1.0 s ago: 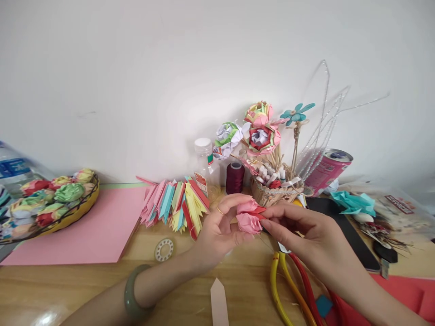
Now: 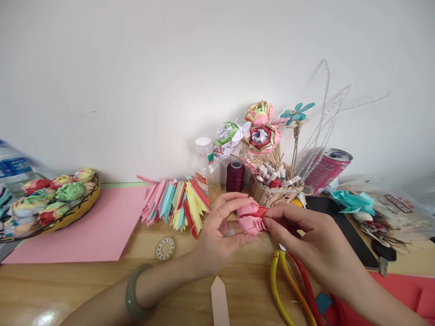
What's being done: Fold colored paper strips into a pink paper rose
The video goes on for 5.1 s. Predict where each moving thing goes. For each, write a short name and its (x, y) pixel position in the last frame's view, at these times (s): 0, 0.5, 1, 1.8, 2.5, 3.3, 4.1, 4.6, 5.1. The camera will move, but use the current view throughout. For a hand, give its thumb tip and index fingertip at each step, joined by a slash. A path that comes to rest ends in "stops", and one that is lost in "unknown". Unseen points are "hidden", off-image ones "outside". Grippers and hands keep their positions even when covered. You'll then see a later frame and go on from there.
pink and red paper rose: (251, 218) (252, 219) (252, 222) (254, 225) stops
left hand: (254, 240)/(251, 204) (255, 239)/(252, 204) (257, 241)/(255, 207) (261, 250)/(257, 210) (263, 252)/(257, 204) (262, 251)/(259, 205) (264, 259)/(261, 206) (262, 250)/(259, 204) (261, 251)/(259, 206)
right hand: (265, 219)/(262, 231) (271, 222)/(263, 223) (267, 222)/(269, 233) (262, 225)/(263, 234) (268, 220)/(271, 239) (273, 238)/(268, 243) (266, 231)/(272, 244) (265, 227)/(259, 234) (261, 228)/(265, 241)

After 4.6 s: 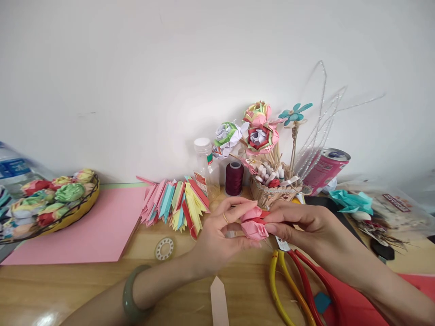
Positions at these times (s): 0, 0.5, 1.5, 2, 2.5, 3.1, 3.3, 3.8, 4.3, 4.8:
pink and red paper rose: (254, 223) (255, 226) (254, 224) (251, 222) (252, 224) (250, 221) (248, 218) (245, 216) (244, 209) (246, 212)
left hand: (261, 250)/(258, 204) (260, 250)/(258, 205) (257, 243)/(258, 204) (255, 239)/(259, 207) (253, 239)/(259, 210) (255, 237)/(254, 205) (252, 233)/(254, 204) (253, 231)/(247, 196) (247, 223)/(239, 188) (236, 214)/(242, 187)
right hand: (263, 226)/(257, 233) (259, 228)/(264, 240) (260, 226)/(266, 235) (260, 224)/(253, 232) (257, 230)/(262, 241) (260, 224)/(264, 234) (263, 218)/(256, 221) (266, 232)/(257, 227) (271, 225)/(254, 208) (281, 209)/(268, 200)

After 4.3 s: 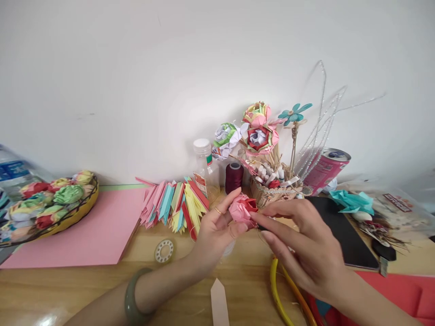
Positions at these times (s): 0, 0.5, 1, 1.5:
left hand: (247, 225)/(239, 190) (236, 217)/(241, 188) (228, 202)/(250, 198) (249, 233)/(245, 193)
right hand: (271, 228)/(254, 210) (281, 211)/(268, 202) (261, 228)/(258, 227) (264, 218)/(259, 199)

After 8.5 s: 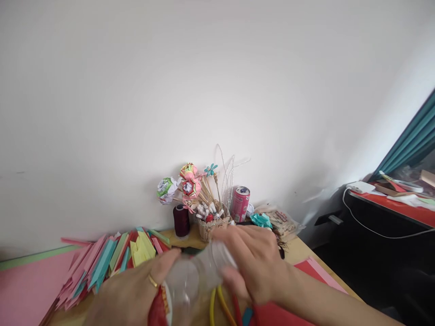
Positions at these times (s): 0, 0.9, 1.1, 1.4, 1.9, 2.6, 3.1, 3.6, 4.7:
pink and red paper rose: hidden (182, 297) (182, 297) (182, 297) (182, 297) (182, 297) (182, 297) (180, 297) (152, 260)
small clear plastic bottle with white cap: (190, 285) (120, 215) (126, 212) (147, 218) (145, 215) (133, 207) (153, 215) stops
left hand: (182, 295)/(184, 256) (135, 221)/(117, 205) (139, 212)/(123, 207) (161, 218)/(146, 211) (156, 218)/(142, 210) (144, 208)/(127, 200) (164, 220)/(146, 207) (128, 240)/(114, 229) (145, 253)/(160, 240)
right hand: (222, 269)/(210, 246) (230, 216)/(220, 207) (233, 223)/(227, 219) (220, 244)/(221, 251) (212, 258)/(216, 273) (161, 256)/(157, 252) (149, 267)/(149, 272) (186, 317)/(174, 283) (170, 261)/(171, 257)

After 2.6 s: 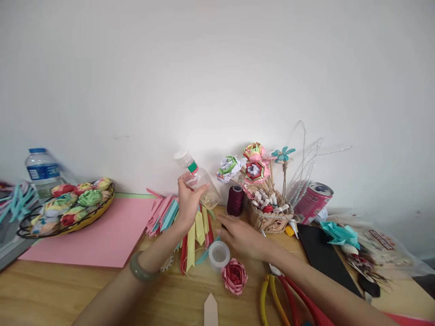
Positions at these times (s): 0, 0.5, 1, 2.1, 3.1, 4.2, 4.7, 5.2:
pink and red paper rose: (234, 276) (234, 276) (233, 275) (213, 233) (214, 248) (217, 254) (217, 257) (218, 261)
small clear plastic bottle with white cap: (197, 180) (210, 191) stops
left hand: (206, 183)/(191, 173) (220, 199)/(204, 182) (193, 208)/(182, 195) (208, 225)/(219, 217) (211, 238)/(223, 229) (216, 259)/(219, 239) (215, 263)/(219, 241) (215, 272)/(221, 247)
right hand: (218, 231)/(213, 225) (209, 238)/(208, 241) (239, 296)/(228, 260) (230, 241)/(229, 237) (224, 245)/(220, 255) (230, 251)/(221, 262) (223, 253)/(219, 265) (226, 258)/(222, 276)

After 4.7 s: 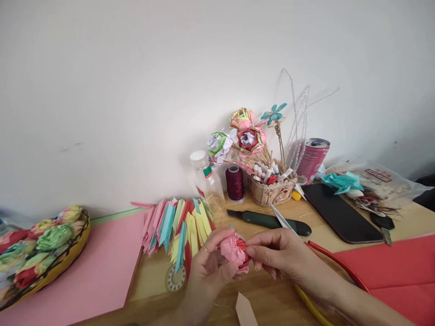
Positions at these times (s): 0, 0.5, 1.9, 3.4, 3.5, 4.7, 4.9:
pink and red paper rose: (235, 253) (238, 258) (240, 262) (242, 261) (241, 263) (232, 285) (235, 279)
left hand: (236, 261)/(232, 233) (239, 273)/(237, 239) (238, 274)/(238, 241) (241, 275)/(241, 239) (248, 286)/(242, 242) (227, 245)/(245, 266) (219, 242)/(252, 272)
right hand: (242, 246)/(241, 261) (247, 252)/(249, 274) (242, 269)/(251, 282) (240, 269)/(252, 279) (242, 273)/(253, 282) (241, 271)/(243, 282) (244, 270)/(252, 280)

